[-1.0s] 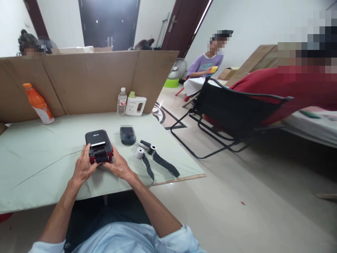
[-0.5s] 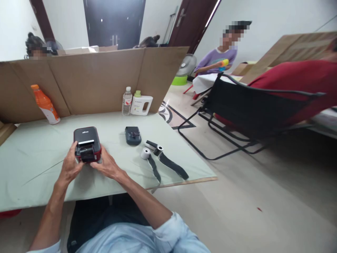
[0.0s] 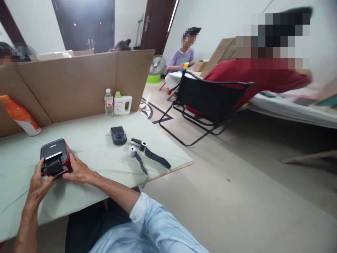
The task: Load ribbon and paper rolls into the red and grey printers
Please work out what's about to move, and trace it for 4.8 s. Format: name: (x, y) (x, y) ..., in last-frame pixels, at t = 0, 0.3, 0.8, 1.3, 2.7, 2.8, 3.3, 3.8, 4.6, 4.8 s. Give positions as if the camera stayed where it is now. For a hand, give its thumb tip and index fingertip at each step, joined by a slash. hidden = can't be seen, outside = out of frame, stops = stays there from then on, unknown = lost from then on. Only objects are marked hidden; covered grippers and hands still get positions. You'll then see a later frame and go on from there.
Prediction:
small grey printer: (118, 136) (118, 136) (118, 136) (119, 133) (98, 146) stops
left hand: (56, 170)/(44, 157) (58, 170)/(49, 152) (115, 146)/(109, 126) (119, 144)/(116, 123) (101, 159)/(90, 141) (101, 160)/(91, 143) (100, 162)/(91, 147) (99, 159)/(92, 146) (94, 158)/(90, 147) (94, 152)/(92, 144)
right hand: (61, 177)/(66, 157) (76, 176)/(75, 159) (109, 167)/(108, 152) (112, 161)/(116, 147) (129, 168)/(127, 159) (128, 169)/(127, 159) (121, 180)/(121, 166) (100, 161)/(105, 147) (99, 156)/(102, 143) (99, 157)/(102, 142)

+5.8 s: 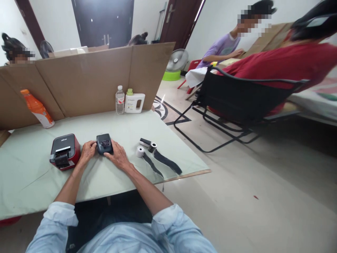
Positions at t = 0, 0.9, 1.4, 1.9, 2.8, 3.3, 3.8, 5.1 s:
left hand: (96, 144)/(98, 143) (97, 144)/(98, 135) (98, 144)/(100, 136) (98, 145)/(99, 136) (99, 140)/(100, 134) (99, 135)/(98, 138) (102, 143)/(101, 138) (103, 135)/(102, 132)
right hand: (105, 153)/(109, 139) (105, 154)/(109, 139) (105, 154)/(110, 139) (106, 154)/(111, 140) (106, 154)/(111, 139) (106, 150)/(109, 138) (108, 143)/(106, 137) (105, 138)/(104, 137)

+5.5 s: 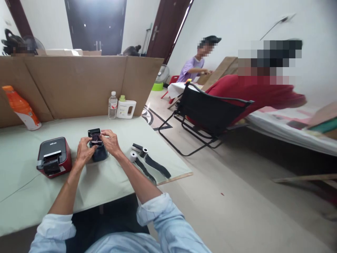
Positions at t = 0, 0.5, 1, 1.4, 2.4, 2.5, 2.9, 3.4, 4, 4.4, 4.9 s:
small roll with short black strip: (96, 143) (117, 151) (127, 156) (125, 154) (131, 155) stops
printed paper roll with black end strip: (137, 148) (137, 148) (137, 148) (142, 142) (110, 148) (105, 148) (96, 147) (94, 148) (100, 153) (101, 157) (106, 164)
thick white roll with long dark ribbon: (133, 156) (133, 156) (133, 156) (133, 156) hidden hidden hidden (140, 152) stops
left hand: (96, 145)/(94, 140) (110, 150)/(116, 148) (121, 157)/(130, 153) (118, 159)/(127, 150) (110, 152)/(107, 146) (104, 151)/(101, 145) (94, 149)/(91, 143) (94, 151)/(90, 145) (99, 156)/(99, 151) (99, 161)/(99, 158) (101, 165)/(103, 163)
right hand: (99, 135)/(98, 136) (127, 158)/(122, 155) (139, 144)/(140, 139) (142, 143)/(140, 145) (113, 145)/(112, 143) (113, 148)/(112, 144) (121, 161)/(117, 158) (130, 154)/(127, 155) (98, 148)/(97, 147) (100, 152)/(100, 152) (105, 154)/(103, 156)

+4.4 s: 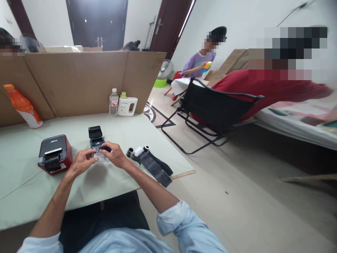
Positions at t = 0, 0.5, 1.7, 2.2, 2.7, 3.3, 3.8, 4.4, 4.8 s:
printed paper roll with black end strip: (101, 155) (105, 161) (103, 151) (104, 155) (104, 157) (104, 153) (104, 163) (97, 142) (98, 141)
left hand: (98, 159)/(99, 156) (100, 163)/(102, 160) (103, 158)/(101, 152) (106, 163)/(103, 154) (105, 166)/(107, 151) (100, 159)/(101, 162) (100, 167)/(103, 169) (95, 143)/(99, 143) (95, 143)/(100, 141)
right hand: (100, 150)/(100, 150) (104, 152)/(103, 154) (103, 152)/(102, 152) (109, 151)/(103, 149) (107, 152)/(102, 149) (103, 151)/(105, 145) (106, 157)/(104, 160) (99, 140)/(98, 142) (100, 141)/(100, 143)

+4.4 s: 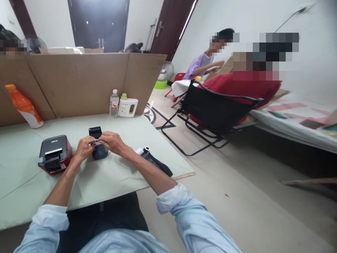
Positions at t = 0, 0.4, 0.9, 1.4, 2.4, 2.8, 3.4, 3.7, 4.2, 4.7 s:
small grey printer: (98, 146) (98, 146) (98, 146) (97, 145) (98, 147) (99, 147) (99, 145) (96, 140) (120, 129) (119, 136)
left hand: (95, 143)/(99, 143) (95, 143)/(100, 142) (93, 145)/(98, 144) (88, 140)/(87, 128) (97, 158)/(95, 144) (98, 158)/(95, 144) (98, 156)/(97, 134) (98, 149)/(94, 131) (121, 140)/(119, 121) (110, 144)/(112, 132)
right hand: (99, 141)/(99, 143) (101, 141)/(100, 143) (99, 146)/(99, 148) (98, 150)/(98, 152) (98, 155)/(99, 143) (102, 158)/(101, 142) (99, 157)/(104, 138) (99, 152)/(103, 147) (100, 156)/(102, 156) (101, 155)/(102, 156)

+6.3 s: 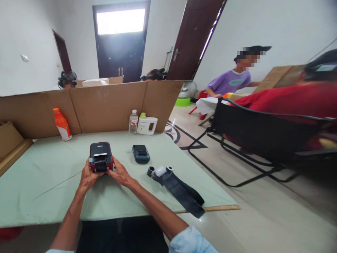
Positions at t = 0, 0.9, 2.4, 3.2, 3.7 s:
red and black printer: (101, 157) (113, 158) stops
left hand: (104, 171)/(94, 157) (104, 167)/(106, 154) (107, 166)/(106, 152) (106, 166)/(107, 159) (107, 165)/(107, 158)
right hand: (105, 170)/(106, 156) (115, 169)/(121, 153) (121, 164)/(120, 150) (122, 165)/(115, 158) (122, 167)/(116, 162)

